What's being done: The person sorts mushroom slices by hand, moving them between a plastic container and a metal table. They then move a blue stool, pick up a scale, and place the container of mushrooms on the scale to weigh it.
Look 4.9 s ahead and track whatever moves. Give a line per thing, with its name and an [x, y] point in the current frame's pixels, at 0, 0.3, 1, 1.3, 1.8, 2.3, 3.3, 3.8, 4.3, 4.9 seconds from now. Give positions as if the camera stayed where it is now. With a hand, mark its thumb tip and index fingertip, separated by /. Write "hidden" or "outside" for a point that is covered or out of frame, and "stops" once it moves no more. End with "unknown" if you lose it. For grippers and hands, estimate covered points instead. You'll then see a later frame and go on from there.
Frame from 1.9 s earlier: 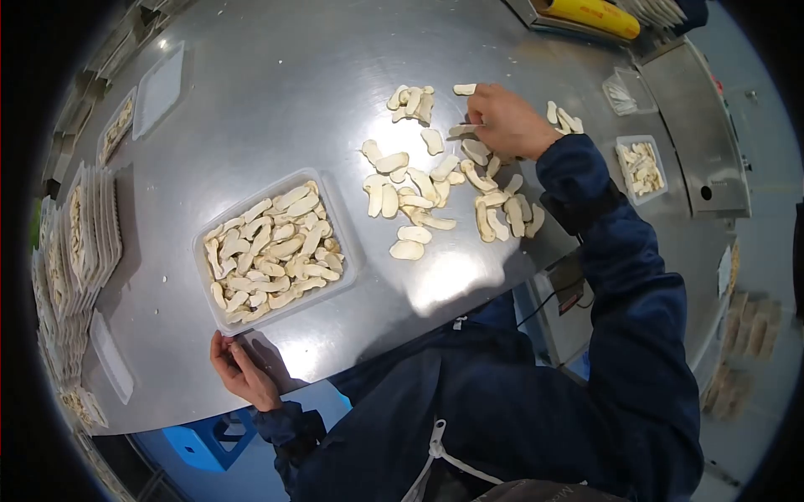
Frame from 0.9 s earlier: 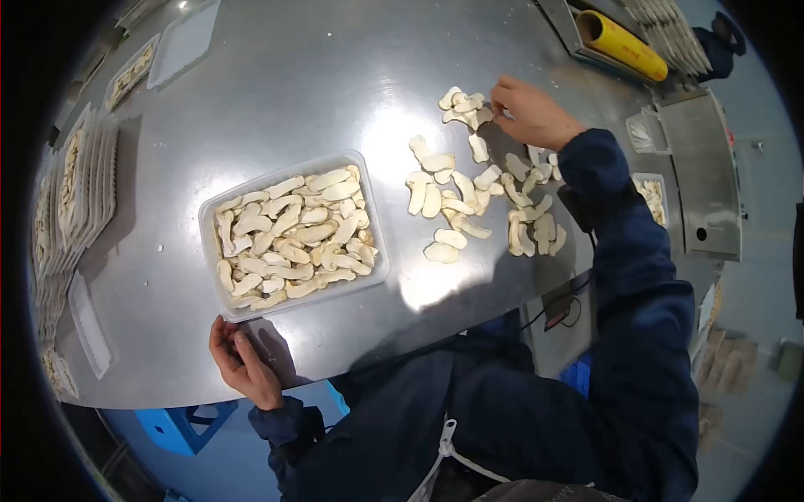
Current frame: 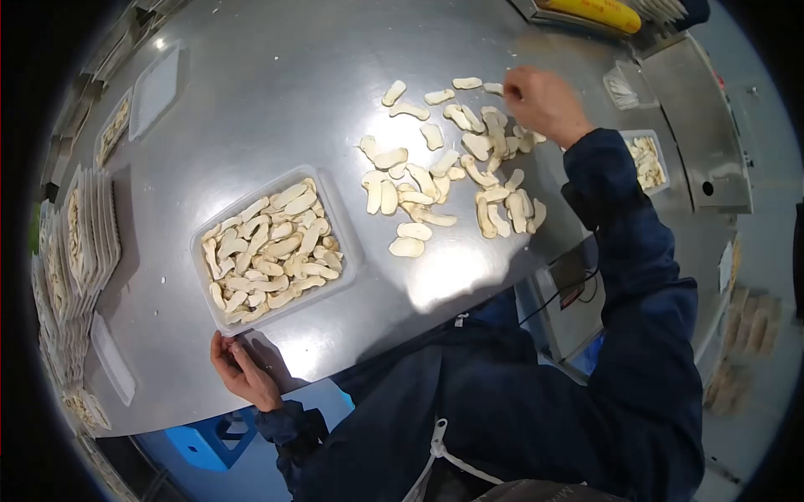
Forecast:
right hand: [507, 94]/[504, 83] [460, 118]/[465, 105] [457, 124]/[465, 112] [476, 111]/[487, 112] [591, 175]/[590, 157] [558, 221]/[552, 194] [513, 193]/[519, 181] [559, 177]/[555, 164] [551, 173]/[554, 158] [518, 195]/[505, 184]

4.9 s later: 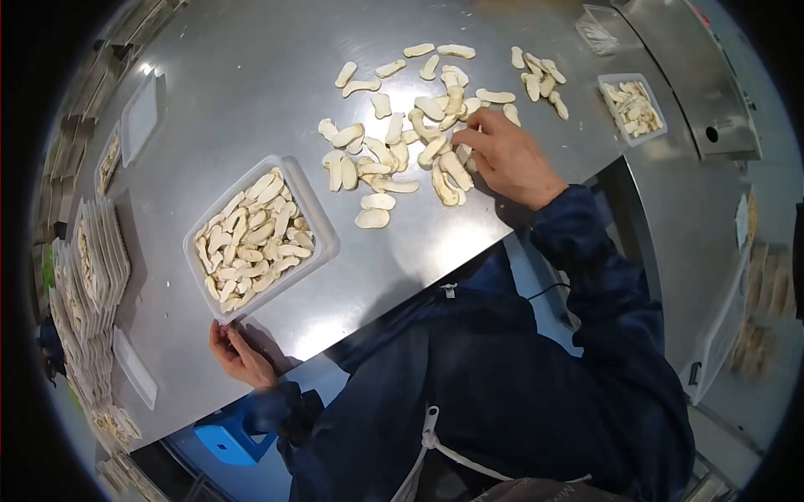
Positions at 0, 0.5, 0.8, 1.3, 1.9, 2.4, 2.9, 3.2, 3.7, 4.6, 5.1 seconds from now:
long pale mushroom slice: hidden hidden hidden hidden hidden [429, 107] [423, 107] [422, 103] [411, 130] stops
broad curved mushroom slice: hidden hidden hidden hidden hidden hidden hidden hidden [465, 91] [490, 99] [490, 99]
right hand: [480, 150]/[463, 140] [491, 137]/[492, 133] [483, 114]/[474, 99] [486, 116]/[485, 109] [492, 116]/[491, 109] [473, 95]/[465, 90] [439, 108]/[441, 97] [445, 94]/[440, 91] [471, 86]/[461, 82] [550, 118]/[543, 107] [471, 136]/[473, 122]

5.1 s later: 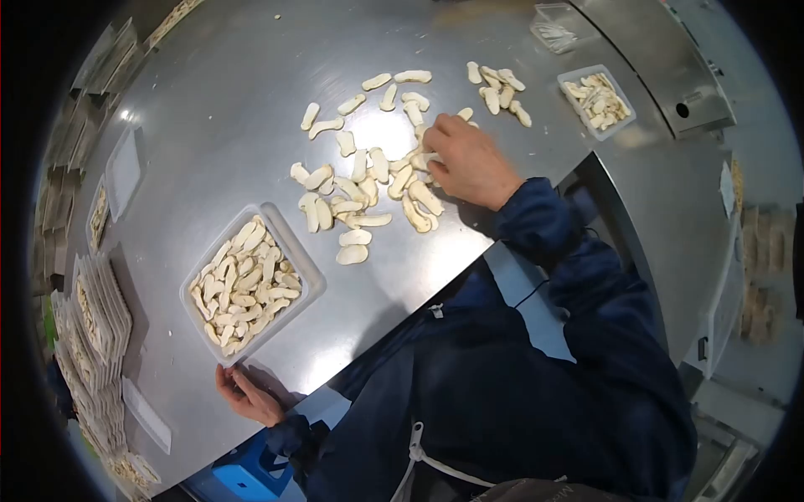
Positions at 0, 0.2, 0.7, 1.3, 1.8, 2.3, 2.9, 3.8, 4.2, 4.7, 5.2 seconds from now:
left hand: [233, 371]/[220, 364] [232, 372]/[219, 364] [229, 373]/[216, 365] [215, 358]/[205, 345] [216, 357]/[209, 344] [216, 357]/[209, 343] [218, 357]/[208, 342] [216, 353]/[207, 339] [214, 350]/[205, 334] [208, 351]/[201, 338] [209, 356]/[202, 345]
right hand: [434, 161]/[435, 147] [434, 166]/[435, 151] [461, 141]/[461, 128] [509, 157]/[504, 152] [397, 266]/[372, 259] [337, 162]/[317, 157] [289, 189]/[284, 183] [465, 139]/[464, 136] [456, 149]/[460, 143] [420, 157]/[422, 150] [371, 181]/[358, 174]

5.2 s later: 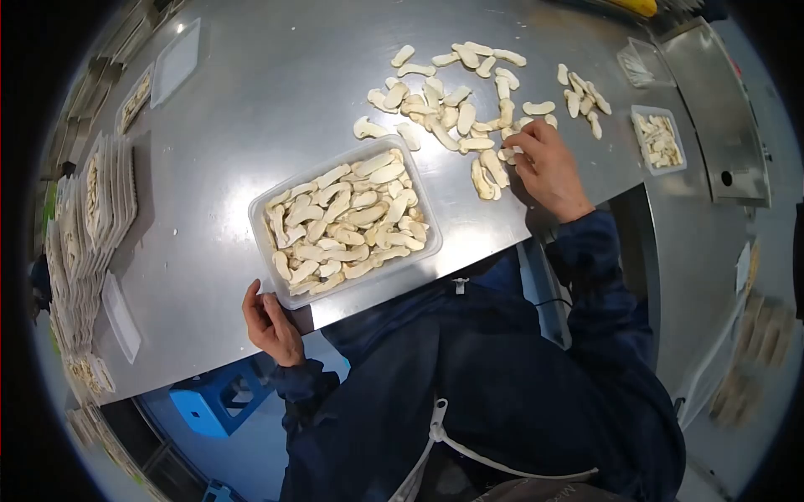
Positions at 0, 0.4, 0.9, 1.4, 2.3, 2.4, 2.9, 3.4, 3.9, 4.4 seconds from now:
small white mushroom slice: hidden hidden hidden hidden [457, 72] [459, 71] [451, 75] [454, 77] [454, 79] [421, 129]
left hand: [265, 295]/[256, 280] [266, 294]/[258, 280] [266, 294]/[259, 281] [267, 293]/[258, 281] [268, 293]/[259, 281] [267, 292]/[259, 280] [273, 294]/[262, 280] [277, 294]/[265, 279] [281, 295]/[266, 278] [288, 297]/[272, 278]
right hand: [521, 156]/[511, 146] [534, 147]/[533, 138] [484, 196]/[498, 179] [504, 102]/[505, 88] [468, 82]/[475, 75] [469, 81]/[477, 75] [464, 79]/[461, 67] [467, 73]/[460, 70] [460, 83]/[460, 69] [417, 136]/[418, 114]

